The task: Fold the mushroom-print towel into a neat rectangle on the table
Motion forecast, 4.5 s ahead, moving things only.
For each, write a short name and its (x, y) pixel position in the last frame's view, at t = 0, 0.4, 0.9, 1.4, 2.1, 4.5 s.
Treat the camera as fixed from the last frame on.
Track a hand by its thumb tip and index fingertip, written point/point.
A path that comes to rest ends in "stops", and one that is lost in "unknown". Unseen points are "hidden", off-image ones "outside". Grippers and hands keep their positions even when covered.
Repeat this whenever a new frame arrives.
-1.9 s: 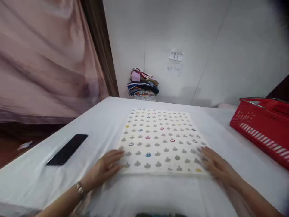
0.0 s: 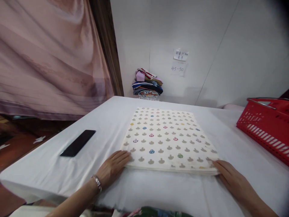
cream mushroom-print towel: (166, 136) (165, 135) (164, 135) (164, 135) (162, 136) (158, 135)
left hand: (123, 164)/(132, 158) (121, 163)/(128, 157) (121, 162)/(128, 154) (120, 162)/(128, 154) (122, 167)/(130, 157) (210, 160)/(209, 158)
right hand: (220, 173)/(212, 163) (222, 173)/(215, 161) (220, 172)/(212, 162) (223, 170)/(216, 157) (224, 169)/(217, 159) (202, 123)/(200, 123)

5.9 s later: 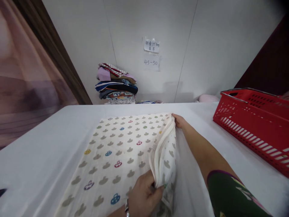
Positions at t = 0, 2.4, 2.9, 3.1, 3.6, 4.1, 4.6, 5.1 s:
cream mushroom-print towel: (127, 154) (125, 70) (119, 155) (106, 168) (113, 164) (118, 157) (118, 156) (116, 158)
left hand: (160, 187)/(166, 188) outside/(13, 27) unknown
right hand: (171, 114)/(169, 114) (225, 37)/(228, 24) outside outside outside/(142, 216) (168, 142)/(171, 146) (169, 142)/(171, 146) (175, 143)/(173, 142)

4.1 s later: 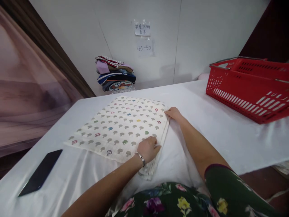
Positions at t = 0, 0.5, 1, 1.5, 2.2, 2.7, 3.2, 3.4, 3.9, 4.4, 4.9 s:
left hand: (159, 146)/(156, 145) (159, 148)/(159, 150) (163, 152)/(159, 149) (158, 148)/(158, 149) (160, 136)/(159, 138) (168, 142)/(163, 139) (156, 134)/(156, 135) (155, 134)/(155, 132) (161, 139)/(160, 138) (157, 134)/(157, 133) (156, 136)/(157, 136)
right hand: (164, 113)/(167, 115) (165, 113)/(167, 116) (170, 113)/(169, 114) (172, 112)/(172, 113) (166, 116)/(170, 118) (167, 117)/(171, 118) (166, 115)/(170, 117) (165, 114)/(168, 115) stops

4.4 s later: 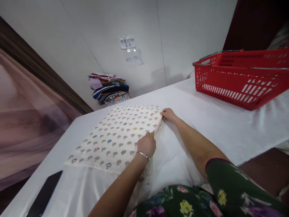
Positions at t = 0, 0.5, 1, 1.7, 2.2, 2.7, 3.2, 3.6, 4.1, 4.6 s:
left hand: (153, 139)/(153, 137) (152, 140)/(153, 140) (155, 143)/(157, 144) (157, 144)/(158, 143) (160, 140)/(157, 143) (160, 139)/(159, 142) (163, 144)/(158, 142) (157, 140)/(155, 143) (156, 140)/(155, 142) (158, 143)/(155, 142)
right hand: (160, 114)/(161, 115) (160, 116)/(161, 116) (161, 117)/(163, 117) (162, 116)/(163, 118) (161, 123)/(165, 124) (163, 120)/(164, 121) (163, 122)/(166, 123) (160, 120)/(164, 121) (159, 120)/(163, 121) (159, 118)/(162, 119)

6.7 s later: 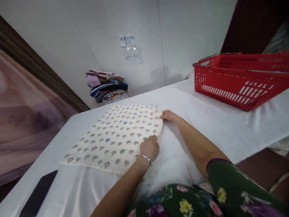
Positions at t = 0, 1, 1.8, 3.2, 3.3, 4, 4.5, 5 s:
left hand: (156, 143)/(156, 142) (155, 143)/(159, 140) (157, 140)/(157, 141) (159, 146)/(160, 145) stops
right hand: (160, 119)/(163, 118) (160, 118)/(161, 116) (160, 118)/(161, 115) (159, 110)/(160, 103) (160, 110)/(160, 102) (150, 118)/(141, 113) (157, 112)/(157, 111) (155, 111)/(156, 109)

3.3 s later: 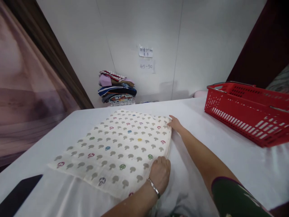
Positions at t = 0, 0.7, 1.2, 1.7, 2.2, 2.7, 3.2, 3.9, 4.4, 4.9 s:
left hand: (165, 167)/(167, 167) (165, 166)/(167, 166) (165, 166)/(167, 166) (166, 166)/(167, 166) (166, 166)/(167, 166) (166, 165)/(167, 166) (165, 165)/(167, 166) (164, 163)/(165, 164) (164, 162)/(164, 163) (172, 149)/(167, 146)
right hand: (168, 125)/(169, 116) (157, 132)/(149, 124) (165, 126)/(165, 124) (163, 124)/(164, 122) (165, 124)/(165, 121) (167, 119)/(168, 120) (168, 122)/(169, 120) (171, 131)/(171, 132) (172, 137)/(172, 137) (171, 139)/(173, 140)

